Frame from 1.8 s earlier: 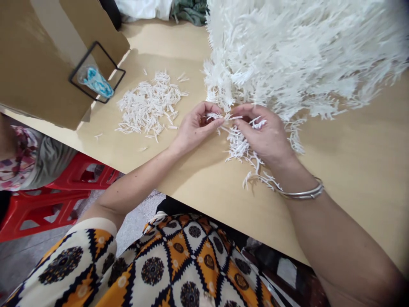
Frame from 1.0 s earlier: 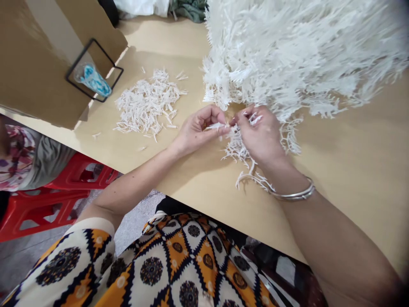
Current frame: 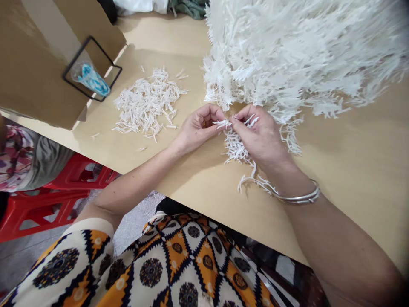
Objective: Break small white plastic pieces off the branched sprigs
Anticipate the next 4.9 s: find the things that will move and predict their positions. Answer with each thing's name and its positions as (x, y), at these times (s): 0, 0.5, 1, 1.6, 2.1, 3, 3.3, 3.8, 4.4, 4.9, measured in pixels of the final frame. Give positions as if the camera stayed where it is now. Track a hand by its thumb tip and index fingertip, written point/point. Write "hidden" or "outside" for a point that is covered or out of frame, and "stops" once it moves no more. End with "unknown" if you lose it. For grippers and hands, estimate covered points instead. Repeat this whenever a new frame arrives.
branched white plastic sprig: (240, 145) (241, 145) (240, 144) (237, 144) (237, 145) (237, 146) (236, 144) (237, 144) (247, 148) (251, 149)
left hand: (233, 126)/(221, 121) (233, 123)/(220, 117) (232, 121)/(224, 115) (233, 124)/(223, 124) (232, 124)/(225, 125) (236, 130)/(230, 130) (225, 116)/(220, 117) (233, 118)/(225, 122) (248, 139)/(237, 141) (238, 123)/(234, 140)
right hand: (226, 119)/(234, 123) (230, 119)/(233, 111) (229, 119)/(228, 119) (229, 119)/(227, 120) (225, 114)/(233, 115) (228, 122)/(230, 122) (230, 125)/(226, 114) (233, 116)/(230, 117) (239, 116)/(236, 113) (239, 113)/(239, 111)

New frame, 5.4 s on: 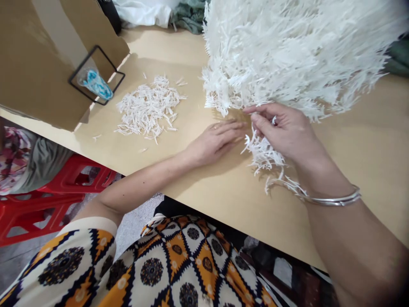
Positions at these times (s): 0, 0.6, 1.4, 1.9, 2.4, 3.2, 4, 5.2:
branched white plastic sprig: (262, 151) (263, 150) (245, 139) (248, 134) (243, 144) (243, 146) (243, 146) (251, 147)
left hand: (235, 142)/(242, 136) (173, 116)/(176, 120) (227, 129)/(224, 129) (220, 136)/(226, 118) (231, 153)/(232, 135) (233, 144)/(233, 137) (240, 149)/(226, 147) (209, 116)/(199, 111)
right hand: (253, 119)/(244, 116) (294, 147)/(289, 138) (232, 151)/(234, 148) (254, 147)/(257, 139) (231, 150)/(238, 144) (242, 144)/(248, 147) (234, 149)/(239, 140) (243, 144)/(246, 142)

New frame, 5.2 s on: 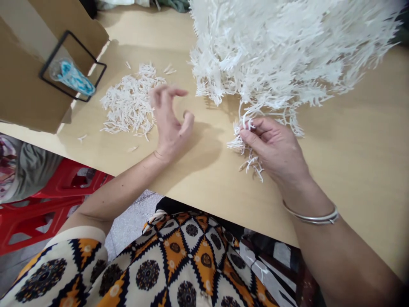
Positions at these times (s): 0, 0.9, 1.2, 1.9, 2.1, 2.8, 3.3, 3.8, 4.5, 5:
branched white plastic sprig: (247, 136) (245, 134) (246, 134) (243, 135) (239, 133) (248, 128) (247, 132) (241, 134) (241, 132) (244, 135)
left hand: (199, 105)/(188, 100) (233, 150)/(227, 151) (206, 110)/(198, 112) (227, 137)/(222, 137) (221, 137)/(219, 139) (213, 149)/(207, 148) (209, 115)/(200, 106) (231, 140)/(221, 140) (228, 140)/(221, 141) (233, 138)/(226, 136)
right hand: (238, 134)/(241, 132) (233, 135)/(235, 133) (237, 132)/(243, 123) (228, 142)/(237, 126) (227, 144)/(233, 129) (236, 138)/(238, 125) (238, 134)/(248, 122) (230, 138)/(240, 128) (228, 137)/(238, 126) (229, 135)/(242, 125)

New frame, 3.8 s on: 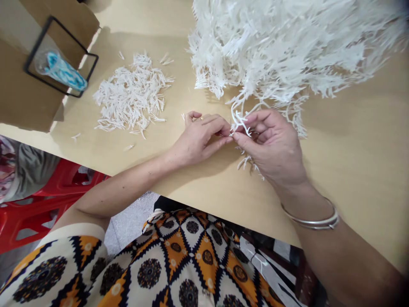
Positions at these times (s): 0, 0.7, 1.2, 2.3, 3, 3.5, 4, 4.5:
branched white plastic sprig: (244, 130) (244, 129) (248, 131) hidden (252, 127) (246, 130) (253, 126) (250, 127)
left hand: (233, 137)/(223, 138) (230, 137)/(223, 139) (236, 135)/(228, 133) (241, 150)/(230, 151) (235, 132)/(230, 128) (234, 139)/(223, 142) (217, 111)/(205, 125) (237, 135)/(222, 134)

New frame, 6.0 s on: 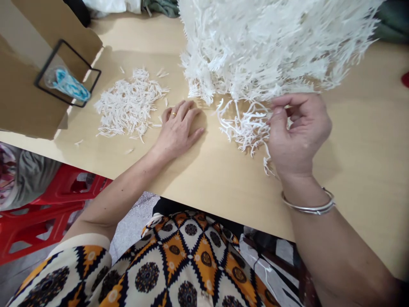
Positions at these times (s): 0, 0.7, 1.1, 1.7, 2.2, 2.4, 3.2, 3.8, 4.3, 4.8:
branched white plastic sprig: hidden (243, 130) (243, 130) (251, 129) (230, 136) (226, 132) (220, 132) (240, 127) (242, 135) (237, 136)
left hand: (202, 129)/(201, 113) (201, 130)/(201, 112) (200, 129)/(201, 112) (201, 128)/(201, 113) (221, 128)/(212, 124) (203, 111)/(204, 115) (199, 105)/(203, 109) (198, 108)/(201, 104) (223, 169)/(241, 151) (229, 174)/(242, 138)

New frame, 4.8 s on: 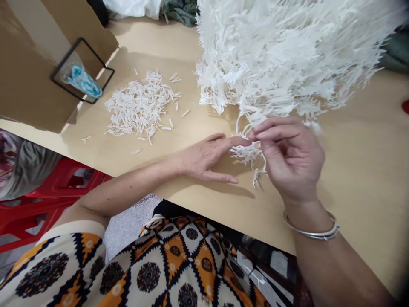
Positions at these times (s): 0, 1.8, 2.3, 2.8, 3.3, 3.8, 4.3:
branched white plastic sprig: (251, 147) (243, 134) (255, 141) (242, 144) (242, 145) (240, 150) (245, 142)
left hand: (237, 182)/(251, 147) (215, 120)/(210, 122) (227, 142)/(222, 130) (225, 144)/(225, 138) (232, 146)/(227, 130) (235, 146)/(226, 143) (233, 156)/(225, 156)
right hand: (259, 141)/(257, 142) (238, 148)/(243, 146) (306, 129)/(300, 117) (233, 145)/(237, 125) (232, 142)/(236, 136) (230, 148)/(235, 138) (239, 142)/(235, 141)

